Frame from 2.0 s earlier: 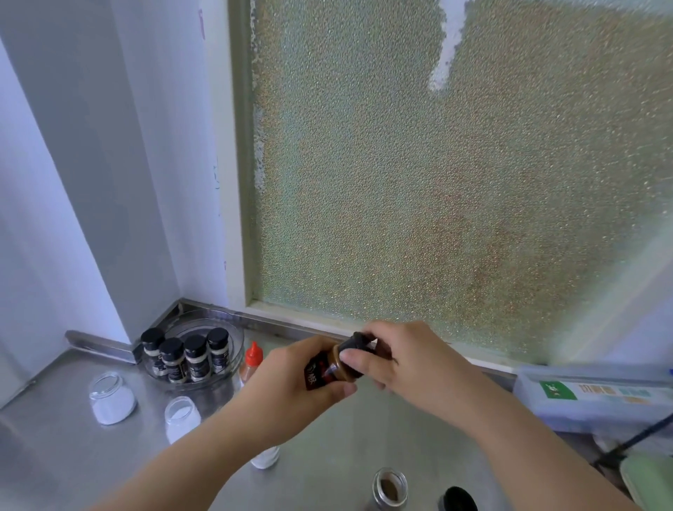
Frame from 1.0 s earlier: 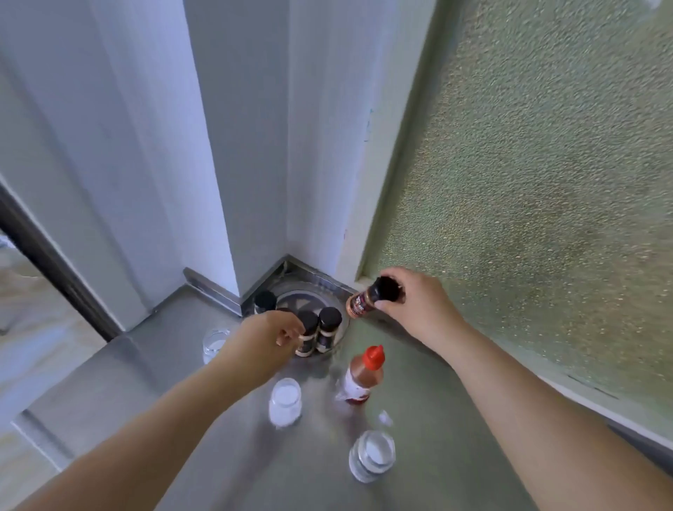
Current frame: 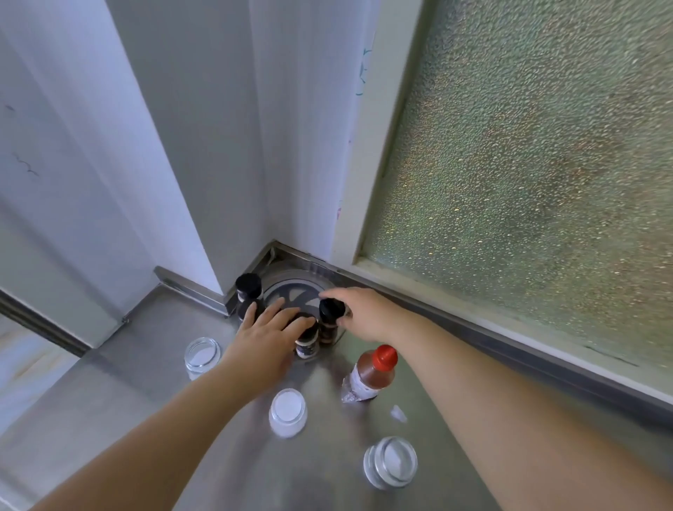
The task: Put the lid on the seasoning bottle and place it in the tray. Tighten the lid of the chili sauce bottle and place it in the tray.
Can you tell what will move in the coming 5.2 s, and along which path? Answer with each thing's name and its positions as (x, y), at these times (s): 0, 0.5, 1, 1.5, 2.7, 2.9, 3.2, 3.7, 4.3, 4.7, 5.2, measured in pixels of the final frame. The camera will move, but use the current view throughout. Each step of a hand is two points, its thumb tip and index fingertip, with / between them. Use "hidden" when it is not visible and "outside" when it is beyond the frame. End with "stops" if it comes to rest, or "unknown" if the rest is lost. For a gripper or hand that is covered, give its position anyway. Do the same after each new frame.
black-capped spice bottle with orange-brown seasoning: (330, 319) (316, 326) (302, 332) (287, 339) stops
chili sauce bottle with red nozzle: (370, 375) (370, 375) (370, 375) (370, 375) (493, 402) (543, 440) (615, 510) outside (507, 476) (362, 355) (317, 317)
small clear nozzle cap: (399, 414) (399, 414) (399, 414) (399, 414) (599, 389) (658, 453) outside outside (622, 506) (369, 301) (317, 278)
left hand: (283, 366)/(306, 328) (278, 346)/(290, 304) (288, 347)/(305, 308) (348, 384)/(354, 359) (518, 444)/(496, 365) (574, 496)/(537, 382) outside/(603, 431) outside/(630, 451) outside/(502, 408) (386, 349)/(375, 348) (331, 313)/(312, 312)
right hand: (338, 321)/(318, 291) (321, 327)/(317, 296) (426, 331)/(421, 301) (413, 428)/(415, 406) (592, 387)/(569, 369) (630, 440)/(610, 421) outside outside (568, 478)/(555, 453) (417, 386)/(413, 322) (358, 361)/(355, 337)

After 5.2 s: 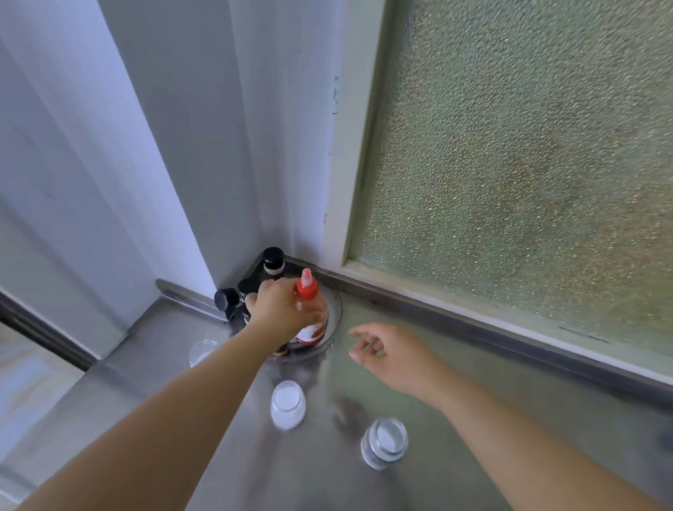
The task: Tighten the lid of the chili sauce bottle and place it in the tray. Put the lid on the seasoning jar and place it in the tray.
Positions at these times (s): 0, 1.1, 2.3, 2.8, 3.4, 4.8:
small clear nozzle cap: (307, 276) (323, 289) stops
black-capped spice bottle with dark label: (228, 303) (229, 301) (260, 279) (271, 275) (269, 288) (269, 288)
clear glass seasoning jar with white granules: (384, 444) (384, 444) (384, 444) (384, 444) (384, 444) (453, 506)
left hand: (322, 308)/(305, 308) (234, 308)/(223, 288) (258, 278)/(257, 262) (273, 280)/(265, 268) (343, 393)/(353, 373) outside/(472, 476)
right hand: (348, 347)/(344, 327) (308, 350)/(300, 338) (291, 337)/(285, 327) (312, 354)/(305, 341) (365, 427)/(360, 392) outside

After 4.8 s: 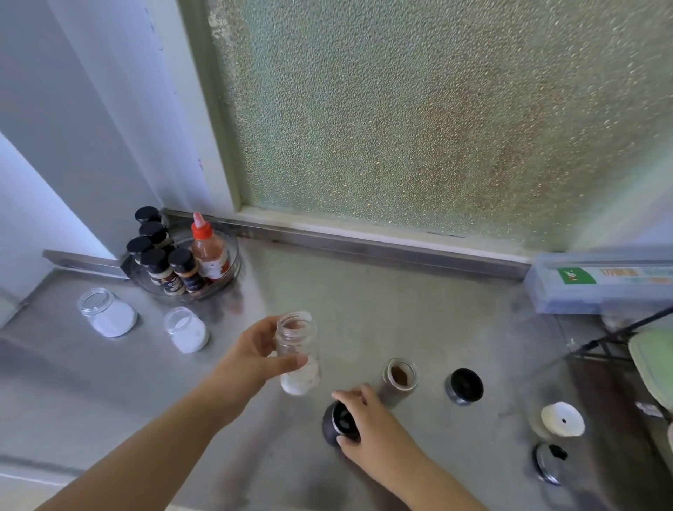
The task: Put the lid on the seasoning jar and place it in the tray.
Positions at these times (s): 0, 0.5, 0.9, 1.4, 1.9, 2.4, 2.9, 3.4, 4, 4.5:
clear glass seasoning jar with white granules: (298, 353) (265, 344) (275, 329) (388, 300) (515, 387) (496, 388) (459, 322) (321, 310) (257, 302) (265, 306)
round steel jar lid: (551, 463) (551, 463) (551, 463) (551, 463) (551, 463) (548, 461) (521, 298) (356, 289) (292, 282) (297, 291)
black grinder top with steel band: (341, 424) (319, 374) (315, 370) (321, 369) stops
left hand: (309, 370)/(306, 326) (268, 357)/(270, 316) (285, 349)/(284, 303) (396, 319)/(392, 279) (529, 415)/(521, 368) (514, 414)/(499, 366) (493, 362)/(475, 302) (356, 343)/(353, 260) (307, 335)/(294, 251) (315, 341)/(310, 257)
right hand: (339, 431)/(328, 386) (318, 382)/(318, 345) (320, 382)/(317, 345) (408, 330)/(408, 296) (554, 446)/(559, 446) (555, 476)/(541, 437) (511, 333)/(494, 260) (346, 335)/(331, 271) (295, 325)/(255, 243) (251, 288)/(311, 277)

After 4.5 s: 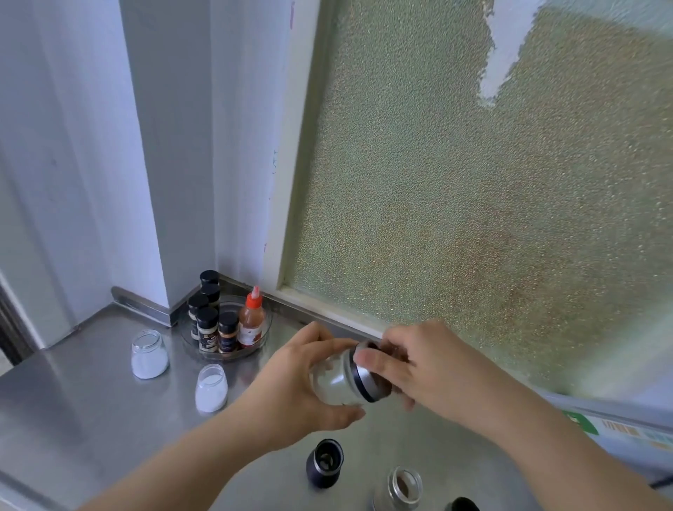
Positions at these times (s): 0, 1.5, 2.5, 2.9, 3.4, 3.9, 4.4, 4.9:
clear glass seasoning jar with white granules: (338, 378) (260, 371) (294, 356) (274, 338) (239, 336) stops
round steel jar lid: (370, 372) (277, 353) (305, 333) (283, 320) (243, 320) stops
small labeled jar of white powder: (211, 389) (211, 389) (211, 389) (211, 389) (211, 389) (211, 389) (230, 383) (367, 370)
left hand: (368, 415)/(375, 349) (281, 392)/(278, 339) (253, 348)/(249, 353) (213, 348)/(209, 358) (178, 347)/(185, 342) (191, 358)/(209, 345) (238, 391)/(238, 364) (380, 371)/(384, 363)
right hand: (355, 363)/(372, 365) (251, 375)/(269, 343) (287, 346)/(292, 320) (265, 330)/(271, 305) (227, 330)/(234, 302) (230, 327)/(236, 296) (276, 375)/(275, 357) (418, 422)/(415, 400)

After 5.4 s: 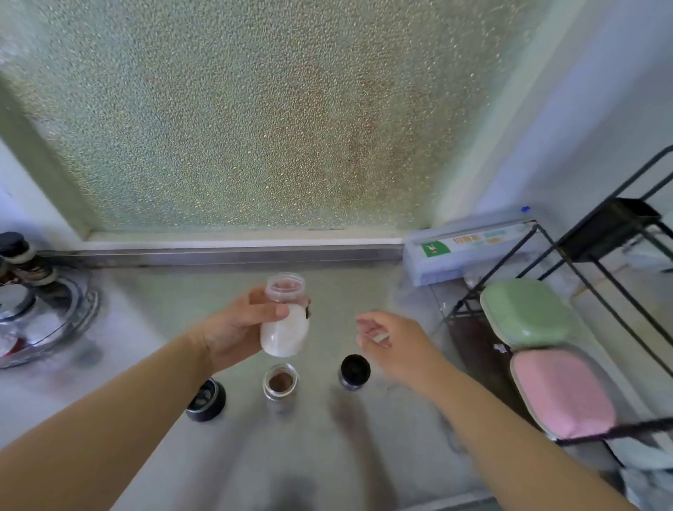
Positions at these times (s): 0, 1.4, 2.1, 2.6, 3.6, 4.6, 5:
small labeled jar of white powder: (284, 315) (398, 356) (337, 330) (334, 334) (43, 358) outside outside
cream plastic lid: (438, 375) (438, 375) (442, 379) (399, 322) (97, 324) outside outside
left hand: (290, 321)/(307, 299) (410, 355)/(414, 333) (359, 337)/(345, 306) (356, 344)/(341, 308) (113, 373)/(85, 282) outside (14, 338)/outside
right hand: (359, 339)/(351, 320) (439, 363)/(427, 347) (449, 369)/(442, 346) (390, 336)/(372, 293) (72, 344)/(122, 321) outside outside

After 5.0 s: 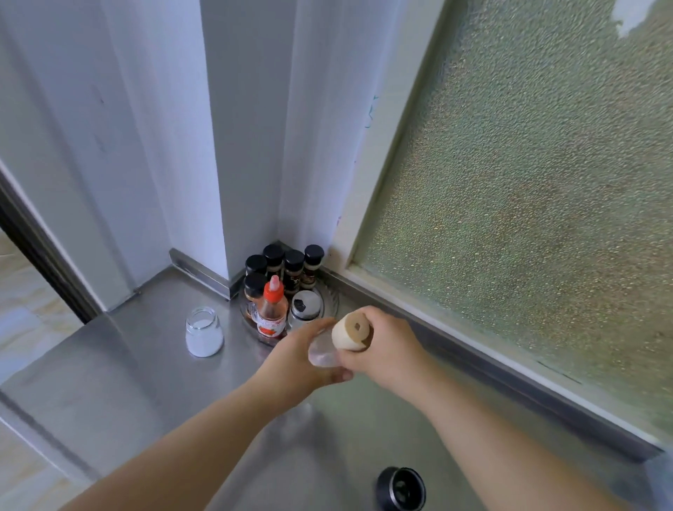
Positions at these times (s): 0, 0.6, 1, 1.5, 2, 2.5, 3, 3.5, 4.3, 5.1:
black grinder top with steel band: (401, 490) (401, 490) (401, 490) (401, 490) (401, 490) (401, 490) (395, 495) (516, 377) (666, 493) (599, 499)
small labeled jar of white powder: (328, 347) (320, 295) (299, 321) (266, 314) stops
cream plastic lid: (352, 331) (324, 285) (306, 305) (267, 297) stops
wide glass jar of white salt: (204, 332) (204, 332) (204, 332) (204, 332) (231, 337) (401, 404) (373, 451) (438, 442) (528, 467) (494, 483)
left hand: (355, 374)/(344, 324) (231, 360)/(236, 351) (213, 356)/(215, 350) (193, 346)/(181, 329) (245, 351)/(235, 317) (425, 438)/(418, 386) (404, 485)/(390, 433) (480, 487)/(457, 415) outside/(592, 460) outside/(563, 460)
right hand: (335, 354)/(344, 325) (323, 302)/(321, 278) (302, 327)/(307, 303) (285, 340)/(283, 334) (295, 345)/(291, 326) (460, 462)/(454, 431) (407, 508)/(403, 468) (523, 420)/(494, 355) outside/(623, 416) outside/(554, 459)

